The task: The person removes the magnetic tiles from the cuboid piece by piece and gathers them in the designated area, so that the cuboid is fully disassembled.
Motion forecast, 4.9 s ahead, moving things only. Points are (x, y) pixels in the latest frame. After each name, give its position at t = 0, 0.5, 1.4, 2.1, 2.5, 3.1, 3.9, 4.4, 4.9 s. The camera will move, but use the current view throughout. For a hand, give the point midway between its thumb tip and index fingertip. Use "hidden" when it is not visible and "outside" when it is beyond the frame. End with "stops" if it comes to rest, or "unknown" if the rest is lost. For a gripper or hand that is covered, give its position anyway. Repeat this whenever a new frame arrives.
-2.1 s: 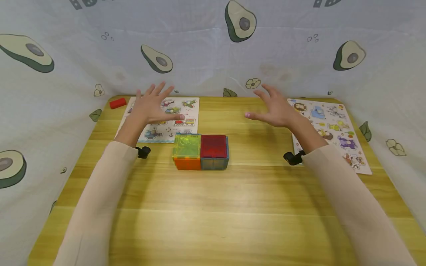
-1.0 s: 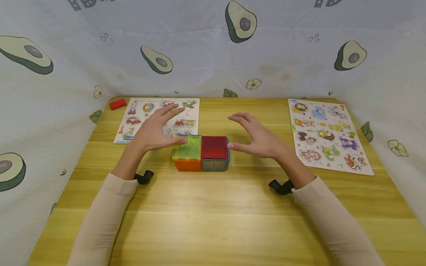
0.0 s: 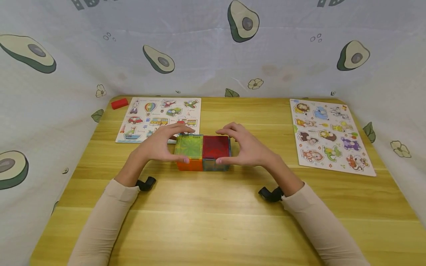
red square magnetic tile: (216, 146) (216, 146) (216, 146) (217, 147) (219, 144) (229, 129) (227, 114) (225, 114) (222, 111)
right hand: (224, 148) (221, 149) (220, 150) (221, 150) (225, 147) (235, 130) (234, 114) (232, 114) (229, 113)

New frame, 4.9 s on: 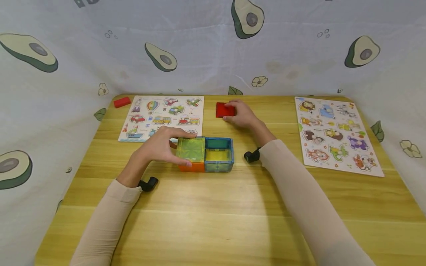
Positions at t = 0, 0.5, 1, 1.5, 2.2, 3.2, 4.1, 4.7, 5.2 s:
right hand: (232, 111) (232, 109) (234, 110) (239, 121) (239, 136) (240, 150) stops

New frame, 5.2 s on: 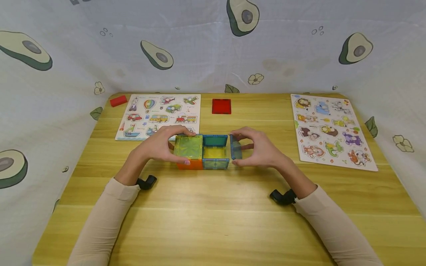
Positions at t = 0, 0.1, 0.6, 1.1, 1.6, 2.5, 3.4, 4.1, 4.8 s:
light blue square magnetic tile: (236, 149) (236, 148) (243, 138) (248, 122) (248, 114) (246, 109) stops
right hand: (239, 149) (239, 148) (246, 138) (251, 122) (252, 114) (249, 108) (248, 105) (242, 126) (237, 140)

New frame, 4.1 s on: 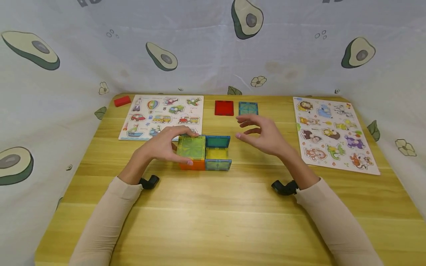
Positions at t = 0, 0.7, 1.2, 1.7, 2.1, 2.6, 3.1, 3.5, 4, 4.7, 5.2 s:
light blue square magnetic tile: (218, 165) (218, 165) (218, 165) (218, 165) (218, 164) (219, 164) (220, 163) (221, 160) (223, 158) (251, 132) (272, 112)
right hand: (245, 127) (240, 141) (234, 153) (227, 161) (223, 165) (223, 165) (226, 163) (229, 156) (232, 152) (267, 124) (287, 103)

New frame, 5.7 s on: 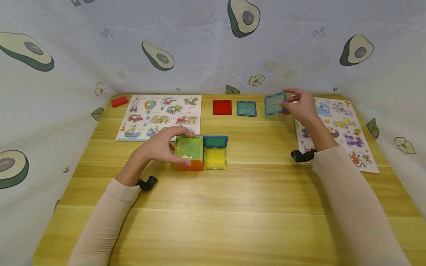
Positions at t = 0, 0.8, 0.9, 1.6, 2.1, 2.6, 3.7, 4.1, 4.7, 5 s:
dark blue square magnetic tile: (216, 141) (216, 141) (216, 141) (216, 141) (216, 141) (216, 141) (216, 144) (216, 145) (221, 138) (224, 135)
right hand: (289, 95) (287, 104) (287, 105) (278, 104) (252, 120) (238, 131) (224, 142) (224, 142) (231, 134) (235, 129)

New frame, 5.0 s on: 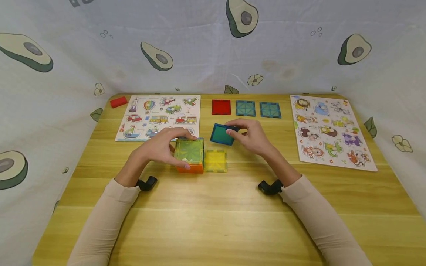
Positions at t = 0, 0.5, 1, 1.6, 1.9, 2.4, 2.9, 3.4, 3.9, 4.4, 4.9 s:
right hand: (234, 129) (234, 122) (230, 120) (227, 129) (226, 129) (226, 129) (227, 128) (233, 130) (228, 148) (221, 156) (217, 160)

